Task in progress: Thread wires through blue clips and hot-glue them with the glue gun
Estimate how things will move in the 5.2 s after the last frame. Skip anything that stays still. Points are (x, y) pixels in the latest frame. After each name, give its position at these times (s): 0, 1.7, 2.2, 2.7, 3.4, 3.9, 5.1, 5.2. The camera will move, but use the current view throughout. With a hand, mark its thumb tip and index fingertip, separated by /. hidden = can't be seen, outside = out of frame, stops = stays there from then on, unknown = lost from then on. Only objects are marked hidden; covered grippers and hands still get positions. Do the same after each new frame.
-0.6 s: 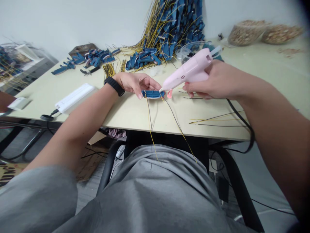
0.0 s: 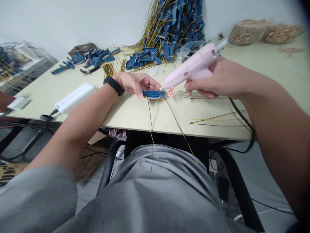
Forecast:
pink hot glue gun: (196, 66) (187, 55) (193, 59) (183, 56) (175, 59) stops
left hand: (139, 101)/(159, 95) (142, 104)/(159, 96) (139, 104)/(159, 95) (145, 106)/(153, 94) (142, 105)/(164, 92) unknown
right hand: (180, 91)/(188, 91) (179, 83)/(186, 83) (182, 84)/(186, 87) (175, 83)/(180, 87) (166, 87)/(173, 85) (167, 87)/(175, 87) stops

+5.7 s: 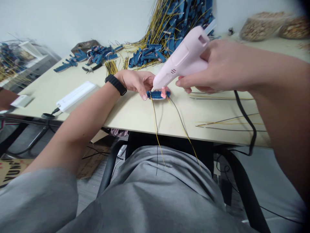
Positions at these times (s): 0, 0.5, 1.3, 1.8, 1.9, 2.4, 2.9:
pink hot glue gun: (186, 57) (186, 58) (186, 56) (183, 57) (183, 57) (187, 55) (192, 54)
right hand: (180, 85)/(184, 88) (176, 86)/(185, 88) (174, 86)/(185, 88) (169, 88)/(182, 87) (169, 88)/(181, 87) (173, 86)/(184, 85) (184, 82)/(192, 83)

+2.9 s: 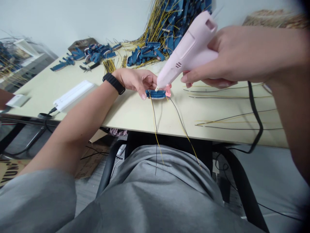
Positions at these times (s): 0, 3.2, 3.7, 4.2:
pink hot glue gun: (191, 49) outside stops

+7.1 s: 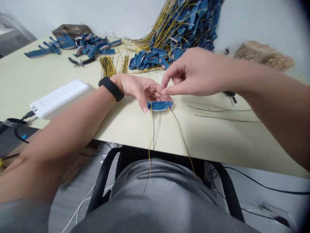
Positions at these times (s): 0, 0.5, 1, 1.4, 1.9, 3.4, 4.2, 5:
blue clip with two wire pairs: (159, 106) (161, 103) (204, 91) (249, 78) (283, 127) (298, 147) (300, 146) (301, 146)
right hand: (166, 91)/(166, 94) (163, 97)/(166, 102) unknown

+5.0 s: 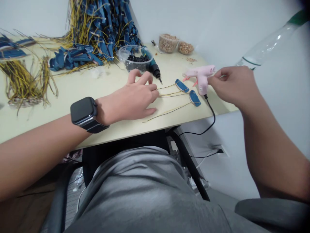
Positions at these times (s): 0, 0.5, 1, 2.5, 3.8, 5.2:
blue clip: hidden hidden hidden hidden (118, 74) (124, 76)
left hand: (156, 107)/(156, 104) (112, 58)/(94, 69) (57, 61)/(59, 68) outside (114, 80)/(109, 86) (114, 73)/(113, 82)
right hand: (212, 80)/(212, 85) (170, 60)/(180, 66) (133, 68)/(128, 67) (128, 72)/(126, 75) (109, 73)/(114, 77) (116, 80)/(114, 79)

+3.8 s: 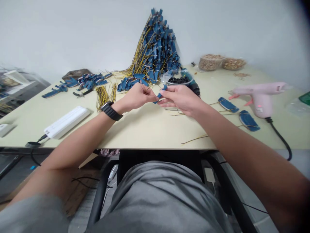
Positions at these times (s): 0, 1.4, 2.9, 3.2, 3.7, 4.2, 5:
left hand: (157, 98)/(153, 103) (157, 93)/(157, 100) (156, 91)/(158, 100) (156, 88)/(157, 99) (157, 90)/(157, 101) (157, 91)/(157, 102) (157, 91)/(157, 95)
right hand: (154, 93)/(158, 96) (158, 98)/(157, 97) (163, 95)/(155, 91) (164, 96)/(155, 90) (163, 95)/(155, 90) (161, 96)/(153, 91) (160, 96)/(153, 91)

